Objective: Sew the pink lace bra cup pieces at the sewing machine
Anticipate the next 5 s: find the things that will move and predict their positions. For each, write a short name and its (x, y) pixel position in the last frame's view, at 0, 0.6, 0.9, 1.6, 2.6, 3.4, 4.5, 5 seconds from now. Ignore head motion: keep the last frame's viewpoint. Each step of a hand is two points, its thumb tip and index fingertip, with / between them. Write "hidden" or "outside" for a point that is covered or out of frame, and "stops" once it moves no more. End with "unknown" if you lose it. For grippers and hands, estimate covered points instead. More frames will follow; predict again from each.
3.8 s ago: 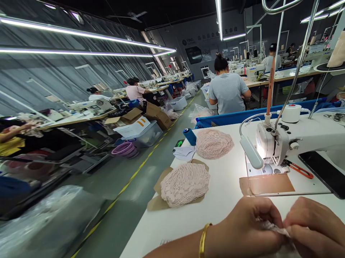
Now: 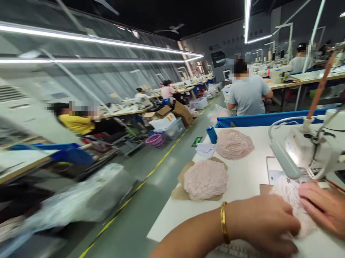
pink lace bra cup piece: (291, 203) (297, 186) (295, 185) (293, 189) (298, 190) (293, 185) (298, 189) (295, 185)
left hand: outside/(286, 244) (286, 195)/(289, 192) (282, 193)/(282, 193) (301, 203)/(291, 203) (294, 207)/(294, 211) (289, 188)/(292, 196) (293, 206)/(293, 207) (288, 191)/(290, 193)
right hand: (308, 211)/(302, 203) (306, 189)/(301, 191) (306, 188)/(300, 188) (305, 191)/(303, 198) (304, 204)/(302, 209) (304, 187)/(297, 189) (305, 205)/(299, 208) (305, 194)/(297, 192)

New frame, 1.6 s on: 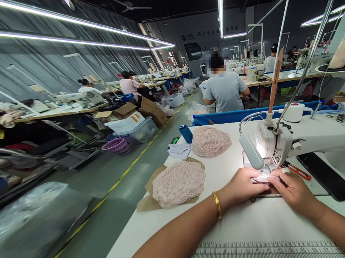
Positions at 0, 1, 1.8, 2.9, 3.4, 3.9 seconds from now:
left hand: (269, 190)/(261, 191) (264, 194)/(265, 198) (259, 178)/(263, 184) (263, 193)/(263, 195) (259, 181)/(261, 183) (258, 183)/(261, 185)
right hand: (272, 179)/(271, 185) (272, 190)/(270, 195) (271, 175)/(267, 178) (272, 191)/(268, 194) (273, 181)/(267, 180) (273, 182)/(266, 183)

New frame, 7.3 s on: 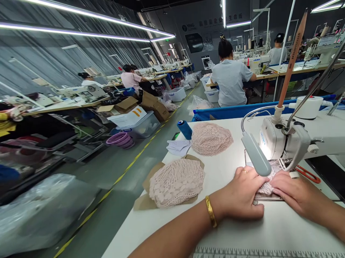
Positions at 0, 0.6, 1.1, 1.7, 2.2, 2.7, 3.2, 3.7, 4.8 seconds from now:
pink lace bra cup piece: (267, 183) (269, 184) (268, 180) (271, 184) (270, 181) (265, 174) (270, 178) (271, 176) (258, 170)
left hand: (265, 206)/(270, 186) (267, 185)/(269, 186) (265, 187)/(268, 191) (262, 191)/(266, 192) (263, 183)/(265, 185) (262, 181)/(263, 183) (268, 192)/(265, 194) (265, 190)/(266, 191) (258, 178)/(253, 171)
right hand: (276, 189)/(272, 193) (271, 191)/(267, 182) (278, 186)/(274, 193) (276, 200)/(270, 193) (271, 197)/(266, 181) (276, 177)/(271, 176) (279, 187)/(271, 191) (281, 185)/(271, 187) (276, 183)/(267, 179)

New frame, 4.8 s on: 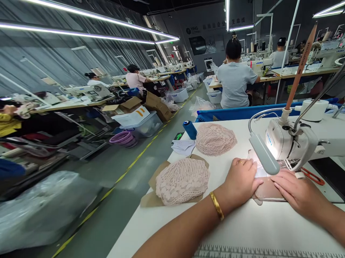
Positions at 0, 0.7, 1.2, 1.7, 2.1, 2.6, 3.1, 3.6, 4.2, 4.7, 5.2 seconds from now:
pink lace bra cup piece: (261, 170) (252, 203) (258, 210) (262, 211) (264, 209) (263, 210) (262, 209) (264, 208) (264, 205) (264, 200) (265, 197)
left hand: (261, 178)/(257, 171) (258, 187)/(256, 187) (264, 189)/(265, 190) (266, 190)/(263, 198) (271, 191)/(274, 189) (270, 188)/(267, 186) (268, 185)/(267, 186) (267, 184)/(268, 181) (263, 184)/(265, 192) (267, 185)/(269, 184) (266, 182)/(267, 185)
right hand: (280, 183)/(270, 179) (273, 196)/(266, 200) (274, 188)/(276, 191) (276, 188)/(275, 193) (279, 186)/(275, 189) (277, 184)/(279, 194) (275, 182)/(276, 190) (276, 182)/(278, 191) (275, 183)/(273, 189) (281, 181)/(277, 189) (281, 179)/(278, 187)

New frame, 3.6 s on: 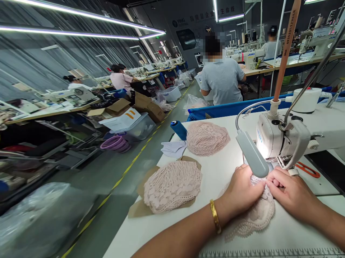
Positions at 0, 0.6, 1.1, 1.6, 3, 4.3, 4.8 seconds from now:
pink lace bra cup piece: (259, 208) (260, 204) (260, 199) (260, 195) (259, 172) (253, 175) (254, 175)
left hand: (262, 183)/(263, 179) (258, 183)/(260, 190) (262, 183)/(264, 182) (261, 181)/(263, 183) (256, 180)/(260, 181) (262, 184)/(262, 190) (261, 186)/(264, 190)
right hand: (271, 180)/(273, 189) (271, 180)/(269, 186) (277, 178)/(273, 186) (276, 176)/(274, 184) (270, 174)/(270, 179) (277, 180)/(269, 184) (278, 185)/(267, 187)

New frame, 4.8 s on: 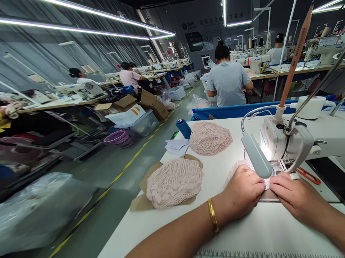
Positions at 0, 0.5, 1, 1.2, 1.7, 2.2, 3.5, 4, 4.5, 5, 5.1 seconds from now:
pink lace bra cup piece: (254, 178) (254, 175) (252, 174) (251, 172) (249, 169) (249, 168) (254, 175) (251, 170) (249, 167) (254, 185) (255, 197)
left hand: (261, 189)/(264, 193) (261, 185)/(265, 187) (262, 185)/(260, 191) (265, 182)/(261, 185) (264, 178)/(263, 179) (261, 170)/(262, 179) (261, 190)/(262, 195) (260, 185)/(260, 189) (259, 179)/(259, 182) (252, 171)/(249, 178) (254, 173)/(245, 184)
right hand: (279, 189)/(267, 191) (280, 184)/(269, 186) (280, 185)/(266, 182) (278, 184)/(267, 183) (272, 176)/(269, 178) (271, 175)/(272, 182) (281, 186)/(271, 188) (279, 184)/(269, 184) (277, 180)/(271, 178) (271, 191)/(263, 186) (284, 175)/(282, 179)

